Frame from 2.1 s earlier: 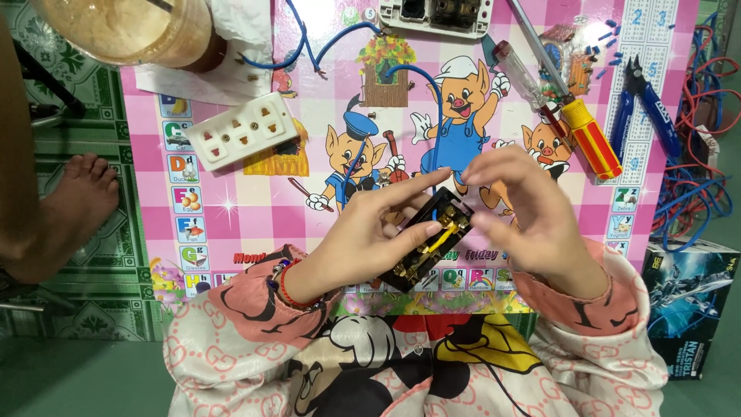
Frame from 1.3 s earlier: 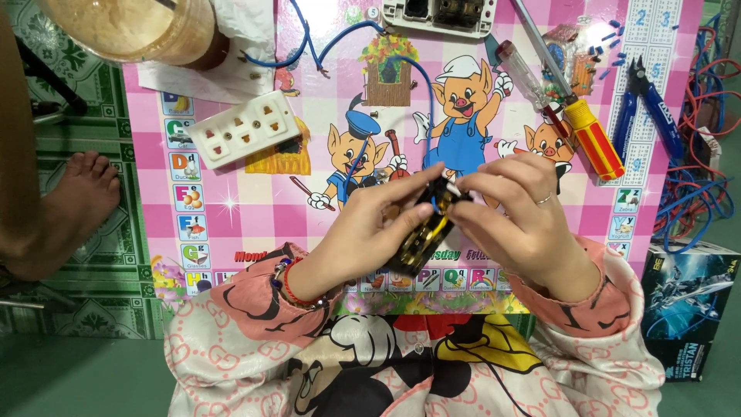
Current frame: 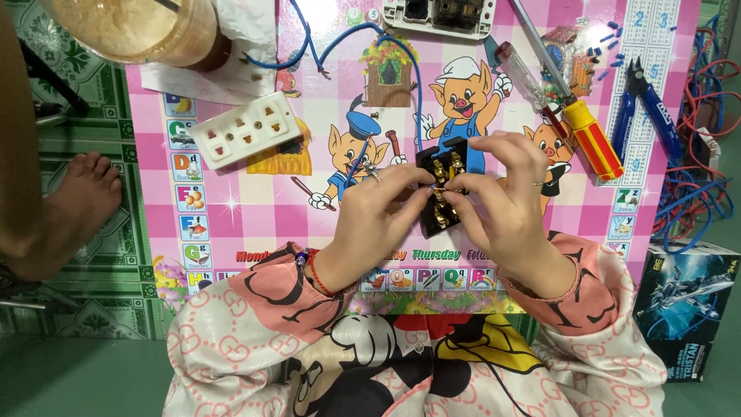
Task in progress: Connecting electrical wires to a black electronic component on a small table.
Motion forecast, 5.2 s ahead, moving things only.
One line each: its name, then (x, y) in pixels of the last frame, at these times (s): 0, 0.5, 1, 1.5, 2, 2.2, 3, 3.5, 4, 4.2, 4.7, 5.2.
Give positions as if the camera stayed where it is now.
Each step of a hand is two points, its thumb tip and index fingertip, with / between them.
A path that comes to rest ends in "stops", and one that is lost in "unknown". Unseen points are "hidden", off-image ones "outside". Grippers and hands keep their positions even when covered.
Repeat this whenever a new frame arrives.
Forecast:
blue wire piece: (418, 93) (417, 102) (432, 98) (404, 125) (395, 125) (396, 125) (411, 115) (412, 114) (414, 112) (412, 112) (402, 124) (406, 121)
left hand: (427, 188)/(433, 179) (428, 191)/(434, 182) (431, 193)/(438, 186) (435, 192)/(442, 180) (430, 186)/(441, 180) (433, 186)/(441, 180) (431, 191)/(440, 187) (431, 194)/(441, 190) (435, 202)/(450, 194) (435, 200)/(447, 192) (439, 212)/(455, 201) (440, 213)/(454, 203)
right hand: (442, 188)/(450, 178) (446, 180)/(452, 183) (444, 190)/(452, 192) (451, 176)/(457, 178) (448, 176)/(459, 175) (450, 177)/(457, 179) (451, 188)/(460, 181) (457, 192)/(462, 195) (461, 209)/(457, 213) (463, 218)/(473, 190) (460, 207)/(460, 204) (461, 213)/(457, 216)

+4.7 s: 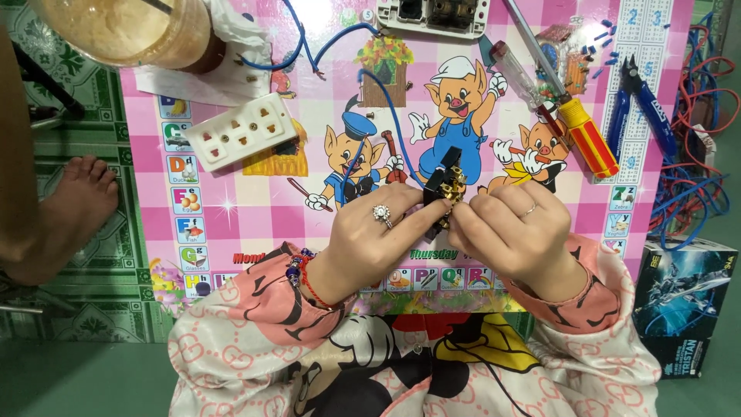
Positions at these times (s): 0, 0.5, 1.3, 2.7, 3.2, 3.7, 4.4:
black socket component with brass terminals: (443, 191) (445, 190) (445, 189) hidden (564, 206) (495, 206) (486, 213)
blue wire piece: (396, 125) (400, 122) (393, 125) hidden (522, 152) (495, 151) (435, 150)
blue-handled wire cutters: (634, 101) (634, 101) (634, 101) outside hidden hidden hidden
left hand: (434, 213)/(450, 201) (436, 213)/(450, 204) (435, 216)/(452, 200) (469, 211)/(475, 192) (476, 177)/(476, 170) (493, 194)/(498, 195) (483, 219)/(490, 216)
right hand: (456, 207)/(457, 204) (458, 213)/(453, 216) (461, 211)/(456, 210) outside unknown

